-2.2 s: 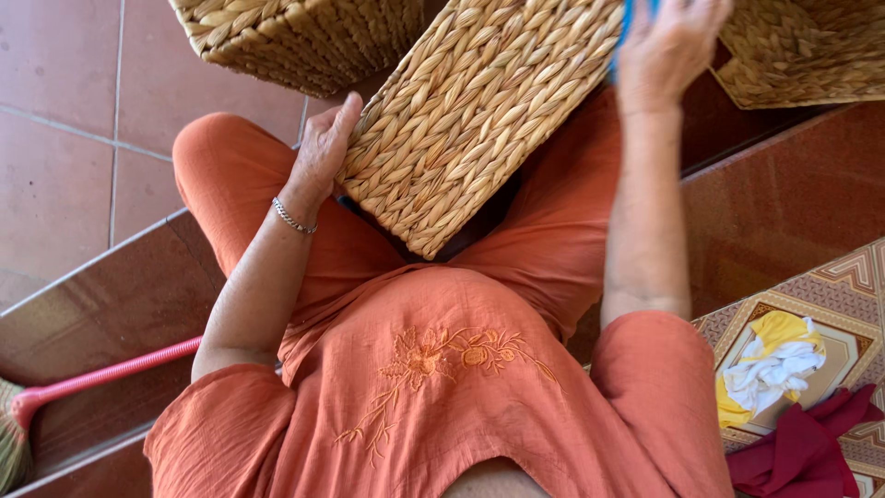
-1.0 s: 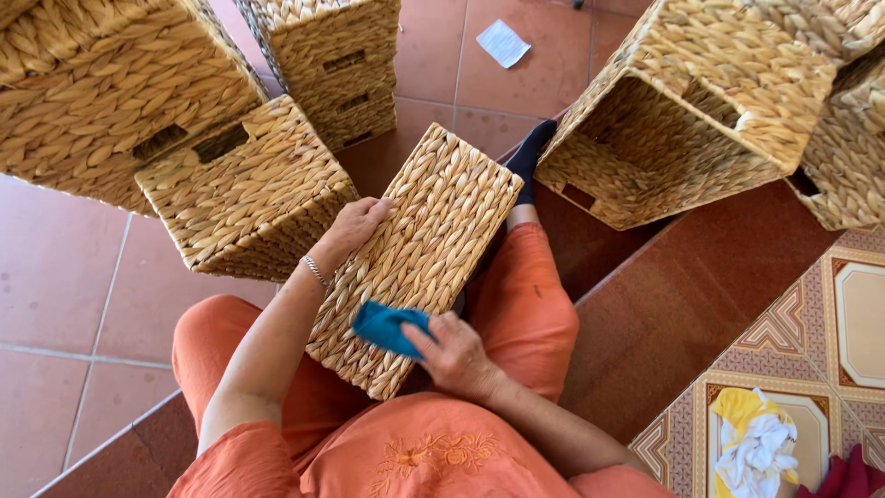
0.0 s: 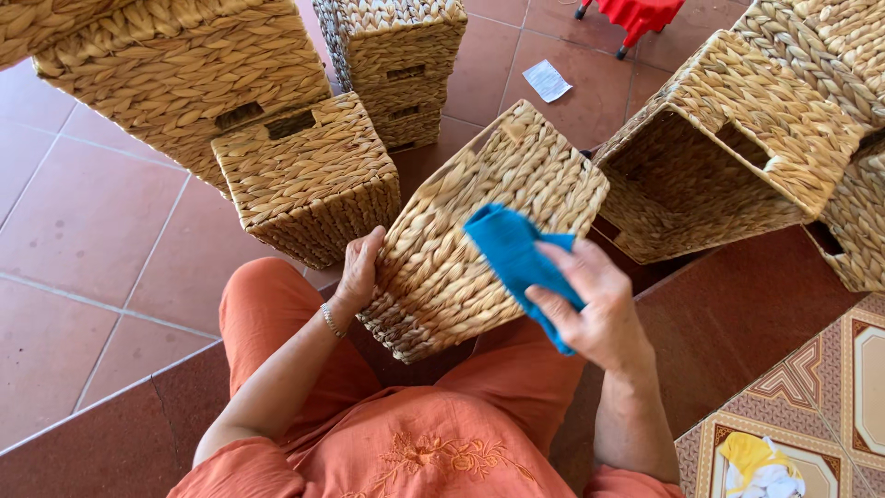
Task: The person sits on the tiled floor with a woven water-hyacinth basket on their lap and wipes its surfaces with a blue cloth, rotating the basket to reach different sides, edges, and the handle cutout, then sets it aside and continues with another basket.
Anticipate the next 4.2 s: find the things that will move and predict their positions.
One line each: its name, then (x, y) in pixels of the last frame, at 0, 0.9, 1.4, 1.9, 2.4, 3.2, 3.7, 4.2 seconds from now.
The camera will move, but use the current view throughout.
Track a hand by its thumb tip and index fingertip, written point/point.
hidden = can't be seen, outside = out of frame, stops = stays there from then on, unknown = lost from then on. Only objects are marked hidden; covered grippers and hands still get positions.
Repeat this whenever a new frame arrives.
small woven water-hyacinth basket: (477, 232) (457, 241) (474, 222) (470, 226) (464, 239) (453, 232) (454, 227) (468, 215)
blue cloth: (523, 266) (584, 177) (398, 283) (414, 231) (519, 136) (497, 147) (499, 144) (392, 282)
left hand: (379, 226)/(391, 248) (371, 245)/(390, 260) (376, 235)/(395, 257) (353, 232)/(382, 255) (366, 246)/(384, 272) (361, 235)/(378, 248) (367, 226)/(392, 244) (367, 219)/(390, 230)
right hand: (525, 287)/(540, 244) (580, 182)/(594, 160) (426, 312)/(424, 282) (438, 258)/(439, 239) (509, 154)/(534, 128) (487, 181)/(508, 156) (501, 171)/(521, 149) (416, 319)/(412, 285)

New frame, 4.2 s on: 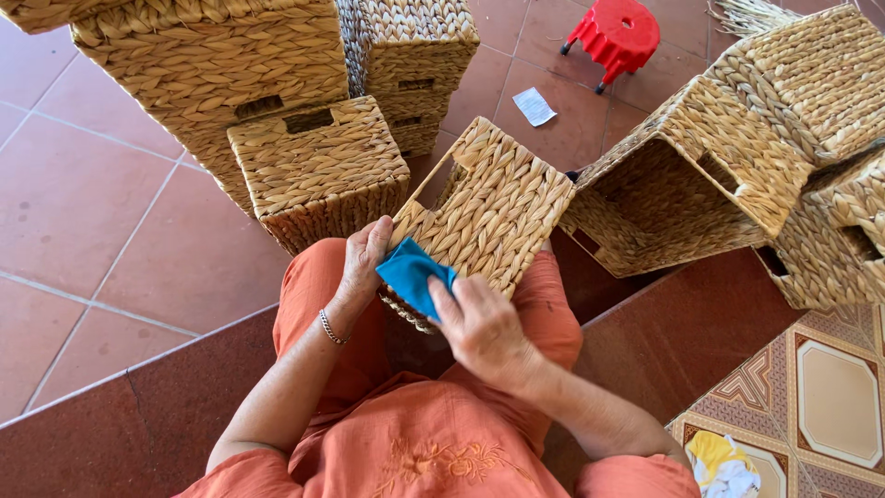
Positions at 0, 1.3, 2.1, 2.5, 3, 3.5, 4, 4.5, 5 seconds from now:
small woven water-hyacinth basket: (477, 221) (461, 229) (461, 236) (465, 238) (472, 227) (460, 232) (471, 230) (476, 222) (477, 236)
blue cloth: (415, 277) (470, 190) (465, 208) (487, 175) (407, 288) (526, 146) (465, 187) (410, 287) (539, 157)
left hand: (383, 219)/(401, 232) (374, 224)/(388, 247) (365, 238)/(376, 249) (373, 232)/(383, 251) (373, 230)/(379, 251) (374, 225)/(388, 241) (378, 230)/(393, 253) (373, 224)/(390, 254) (398, 237)/(408, 257)
right hand: (434, 313)/(435, 279) (478, 228)/(487, 212) (466, 243)/(481, 228) (488, 200)/(505, 185) (428, 320)/(434, 292) (511, 172)/(532, 162) (473, 217)/(490, 197) (442, 316)/(441, 289) (528, 180)/(550, 165)

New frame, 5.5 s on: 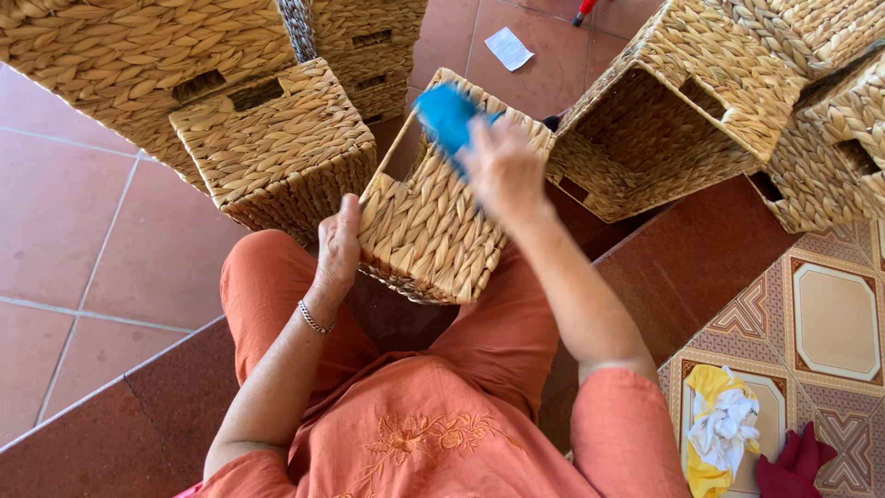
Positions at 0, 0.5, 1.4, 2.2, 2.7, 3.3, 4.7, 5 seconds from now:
small woven water-hyacinth basket: (449, 191) (447, 177) (450, 179) (451, 184) (437, 181) (430, 188) (441, 190) (440, 185)
blue cloth: (451, 122) (380, 253) (399, 228) (404, 183) (424, 190) (496, 104) (498, 85) (428, 168)
left hand: (346, 199)/(368, 232) (340, 196)/(353, 230) (344, 198)/(361, 227) (346, 204)/(360, 233) (331, 198)/(347, 228) (337, 197)/(347, 231) (348, 202)/(365, 227) (337, 195)/(344, 232)
right hand: (458, 150)/(475, 129) (415, 280)/(413, 248) (425, 255)/(430, 228) (423, 210)/(434, 185) (439, 229)/(449, 197) (491, 137)/(512, 115) (492, 106)/(518, 84) (433, 208)/(448, 179)

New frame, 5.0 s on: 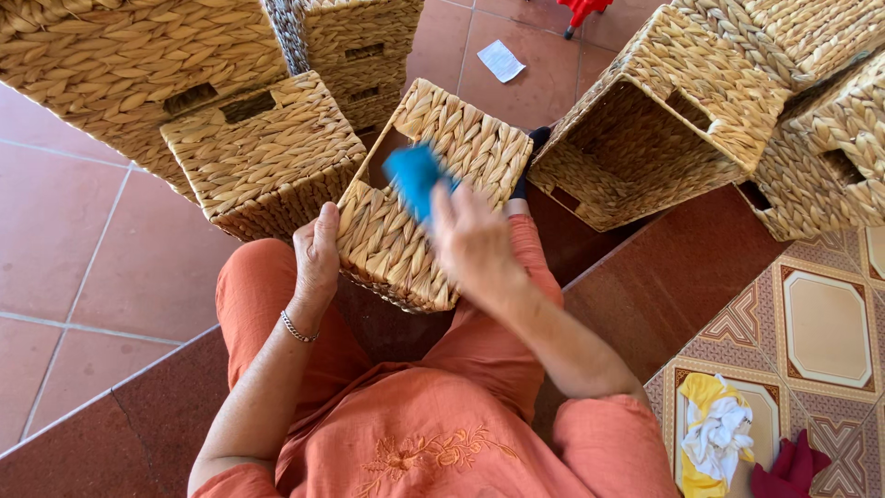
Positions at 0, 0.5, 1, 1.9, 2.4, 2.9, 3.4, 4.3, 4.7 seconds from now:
small woven water-hyacinth basket: (431, 196) (440, 203) (434, 190) (368, 269) (363, 301) (432, 215) (423, 245) (413, 245) (427, 244)
blue cloth: (419, 180) (497, 96) (379, 255) (467, 190) (446, 260) (415, 291) (449, 188) (466, 164) (360, 315)
left hand: (328, 207)/(335, 244) (350, 219)/(370, 235) (329, 214)/(347, 233) (310, 193)/(323, 207) (341, 179)/(334, 222) (334, 259)/(329, 272) (328, 290)/(339, 301) (330, 282)/(337, 293) (320, 286)/(323, 306)
right hand: (424, 220)/(439, 191) (493, 119)/(517, 97) (408, 287)/(406, 261) (479, 210)/(478, 181) (459, 276)/(464, 237) (417, 311)/(421, 276) (454, 208)/(466, 189) (463, 184)/(476, 166) (390, 323)/(379, 301)

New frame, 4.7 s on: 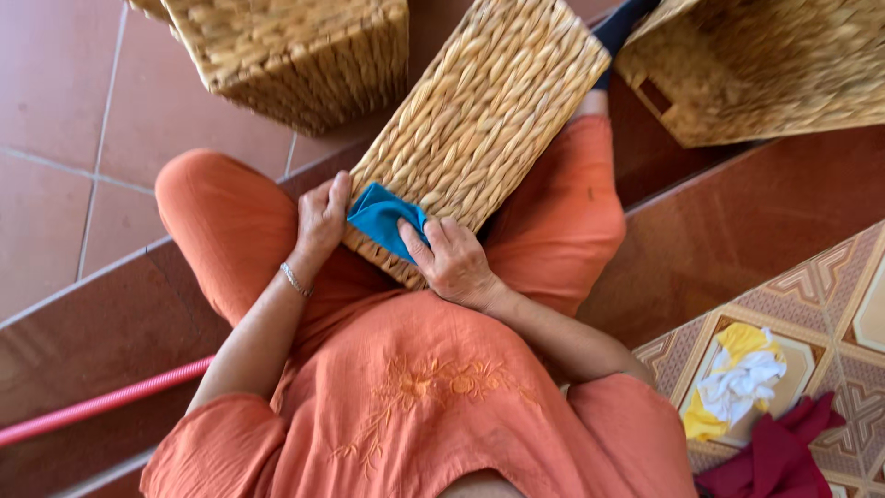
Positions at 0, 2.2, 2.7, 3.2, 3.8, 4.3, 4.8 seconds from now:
small woven water-hyacinth basket: (473, 136) (454, 155) (465, 151) (442, 161) (442, 159) (457, 150) (443, 158)
blue cloth: (386, 221) hidden (382, 213) (484, 92) (418, 187) (363, 265) (548, 83)
left hand: (344, 175)/(347, 196) (336, 174)/(349, 191) (326, 175)/(333, 209) (322, 174)/(338, 197) (320, 171)/(337, 192) (327, 174)/(342, 194) (326, 172)/(345, 188)

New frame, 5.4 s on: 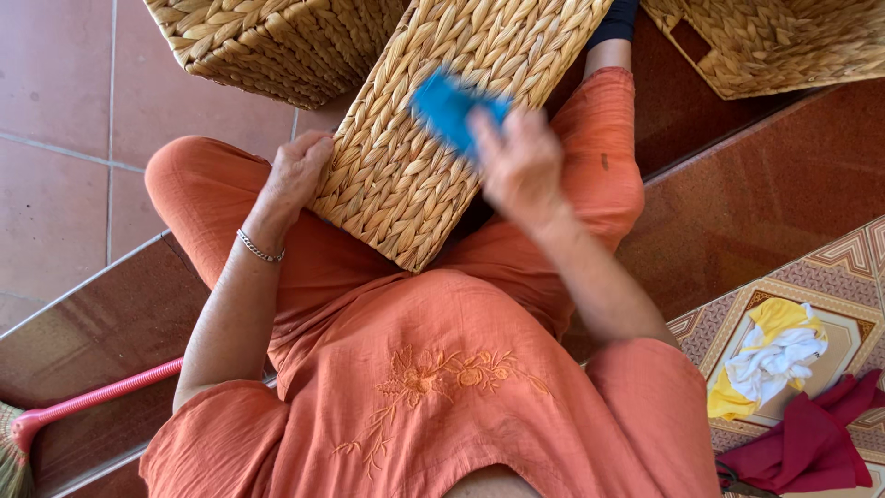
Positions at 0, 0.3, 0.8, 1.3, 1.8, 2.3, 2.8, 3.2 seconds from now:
small woven water-hyacinth basket: (449, 122) (437, 122) (452, 109) (559, 76) (525, 99) (502, 105) (492, 92) (492, 82)
blue cloth: (456, 115) (555, 17) (511, 133) (884, 74) (570, 162) outside (422, 67) (386, 146)
left hand: (328, 139)/(339, 139) (367, 71)/(373, 86) outside/(421, 11) (440, 14)/(437, 63) (390, 117)/(407, 96) (388, 116)/(408, 104) (355, 105)/(382, 105) (346, 97)/(372, 104)
right hand: (480, 141)/(483, 117) (532, 56)/(557, 19) (509, 158)/(532, 126) (850, 93)/outside (564, 207)/(600, 158) outside (473, 98)/(481, 60) (451, 185)/(434, 143)

